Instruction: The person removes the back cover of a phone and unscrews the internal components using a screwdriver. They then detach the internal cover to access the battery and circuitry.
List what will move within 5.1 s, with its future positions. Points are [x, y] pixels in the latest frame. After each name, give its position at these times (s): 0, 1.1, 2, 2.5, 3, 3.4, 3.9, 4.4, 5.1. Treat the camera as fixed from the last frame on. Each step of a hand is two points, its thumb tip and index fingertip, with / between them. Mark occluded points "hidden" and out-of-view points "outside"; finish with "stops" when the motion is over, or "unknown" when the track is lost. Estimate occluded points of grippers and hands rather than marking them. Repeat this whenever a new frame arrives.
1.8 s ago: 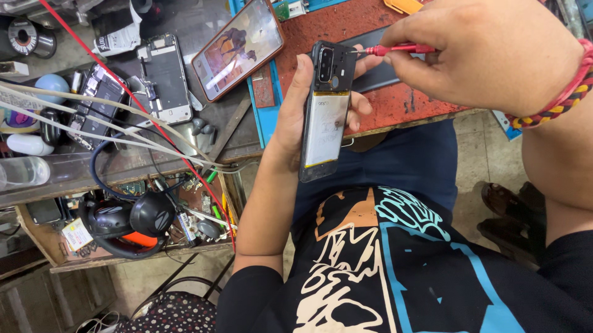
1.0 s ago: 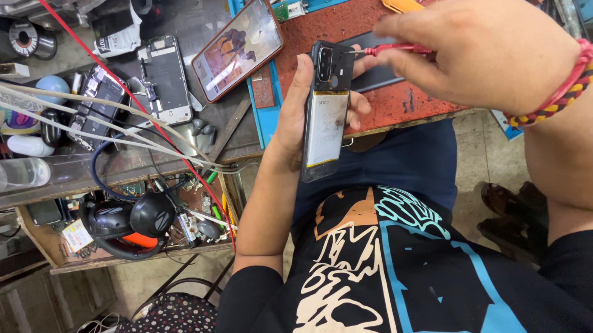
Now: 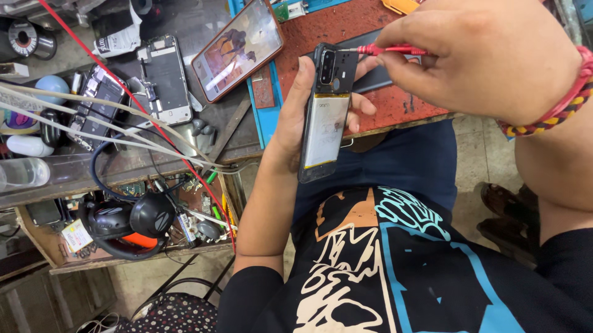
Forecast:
small red screwdriver: [391, 50] [387, 50] [410, 48] [409, 53] [388, 48] [385, 48] [381, 50] [381, 49] [404, 57]
left hand: [295, 56]/[373, 64] [301, 56]/[370, 62] [297, 56]/[358, 50] [293, 55]/[357, 47] [300, 59]/[347, 34] [307, 60]/[345, 29] [307, 60]/[342, 29] [302, 59]/[342, 29] [296, 54]/[352, 38]
right hand: [389, 58]/[391, 40] [384, 60]/[383, 32] [404, 59]/[403, 39] [402, 65]/[403, 47] [385, 58]/[387, 40] [385, 55]/[392, 39] [381, 63]/[371, 39] [381, 68]/[372, 32] [397, 63]/[391, 49]

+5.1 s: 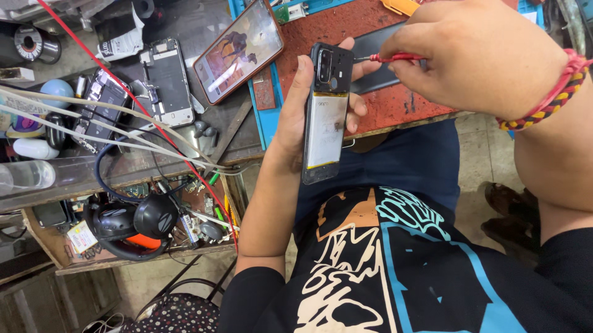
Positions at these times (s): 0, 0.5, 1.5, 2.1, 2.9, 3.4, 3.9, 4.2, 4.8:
small red screwdriver: [401, 57] [408, 56] [399, 53] [406, 38] [382, 88] [380, 88] [410, 61] [405, 63] [389, 91]
left hand: [294, 56]/[350, 39] [300, 57]/[359, 51] stops
right hand: [395, 64]/[388, 50] [397, 64]/[393, 49] [400, 64]/[395, 42] [412, 53]/[405, 37] [381, 97]/[384, 80] [375, 105]/[368, 78] [407, 73]/[402, 57] [400, 73]/[398, 57] [388, 102]/[389, 86]

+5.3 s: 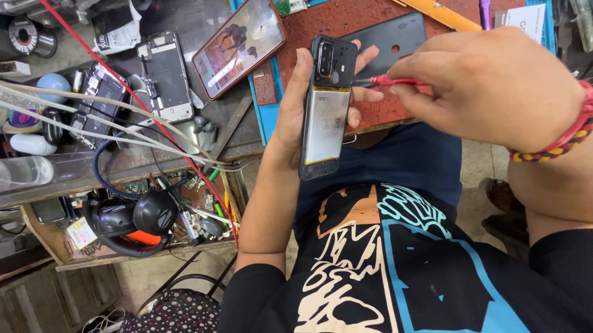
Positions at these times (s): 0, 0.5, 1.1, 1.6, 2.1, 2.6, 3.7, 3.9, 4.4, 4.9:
black phone with exposed battery: [328, 107] [327, 108] [318, 95] [314, 73] [308, 74] [306, 73] [304, 73] [305, 72] [307, 75] [311, 74]
small red screwdriver: [400, 81] [407, 60] [309, 207] [361, 145] [366, 131] [356, 133] [355, 127] [368, 113] [361, 78] [341, 142]
left hand: [293, 49]/[357, 42] [295, 50]/[358, 48] [273, 44]/[344, 33] [268, 52]/[347, 53] [263, 57]/[347, 57] [263, 58]/[338, 53] [262, 61]/[324, 45] [263, 62]/[321, 44] [262, 61]/[327, 44] [269, 60]/[335, 48]
right hand: [398, 93]/[396, 76] [400, 67]/[402, 52] [323, 217]/[310, 208] [355, 158]/[351, 147] [363, 140]/[360, 127] [360, 147]/[353, 135] [373, 146]/[357, 128] [386, 128]/[371, 117] [377, 88]/[365, 78] [355, 157]/[348, 141]

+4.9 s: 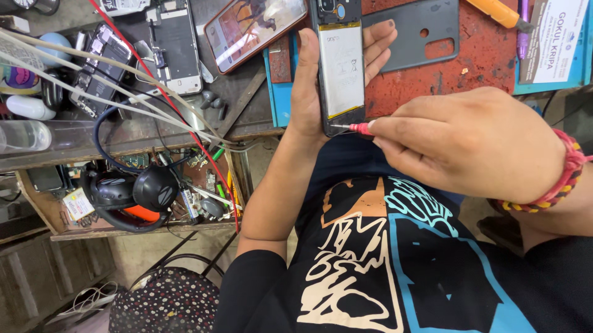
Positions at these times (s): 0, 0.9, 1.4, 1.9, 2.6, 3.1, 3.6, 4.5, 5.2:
small red screwdriver: [372, 130] [371, 125] [372, 127] [428, 54] [387, 131] stops
right hand: [385, 147]/[379, 130] [383, 150]/[367, 121] [389, 146]/[376, 127] [428, 65]/[422, 51] [394, 148]/[392, 130] [390, 144]/[391, 127] [389, 144]/[388, 126] [390, 143]/[390, 124] [386, 155]/[375, 118]

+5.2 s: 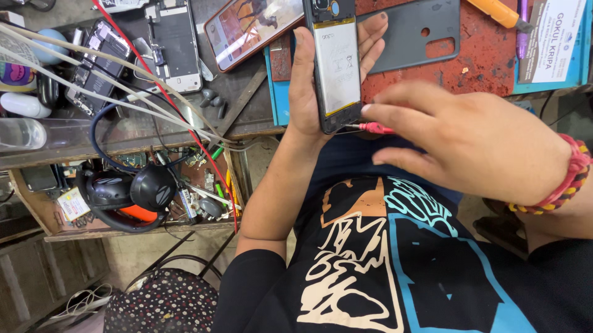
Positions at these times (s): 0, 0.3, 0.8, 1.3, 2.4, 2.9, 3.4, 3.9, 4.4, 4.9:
small red screwdriver: [385, 129] [383, 130] [393, 125] [371, 132] [377, 131] [399, 101] [420, 60] [409, 119] [405, 119] [397, 118]
right hand: [385, 154]/[374, 116] [389, 154]/[376, 125] [403, 140]/[400, 120] [381, 152]/[381, 132] [380, 155]/[367, 115] [413, 117]/[406, 103] [420, 65]/[415, 56] [408, 132]/[406, 113] [403, 132]/[403, 114] [399, 131]/[401, 116]

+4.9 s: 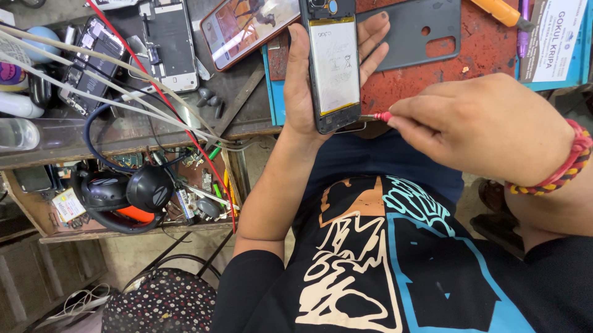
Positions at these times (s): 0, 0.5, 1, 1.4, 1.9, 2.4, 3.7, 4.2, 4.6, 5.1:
small red screwdriver: [397, 117] [402, 116] [412, 104] [390, 124] [383, 125] [389, 122] [394, 115] [384, 124] [393, 102] [416, 101]
right hand: [399, 130]/[401, 115] [398, 139]/[393, 105] [416, 119]/[411, 101] [396, 139]/[394, 121] [389, 139]/[387, 120] [395, 138]/[391, 117] [406, 134]/[397, 114] [395, 143]/[389, 121] [400, 124]/[387, 93] [419, 114]/[411, 91]

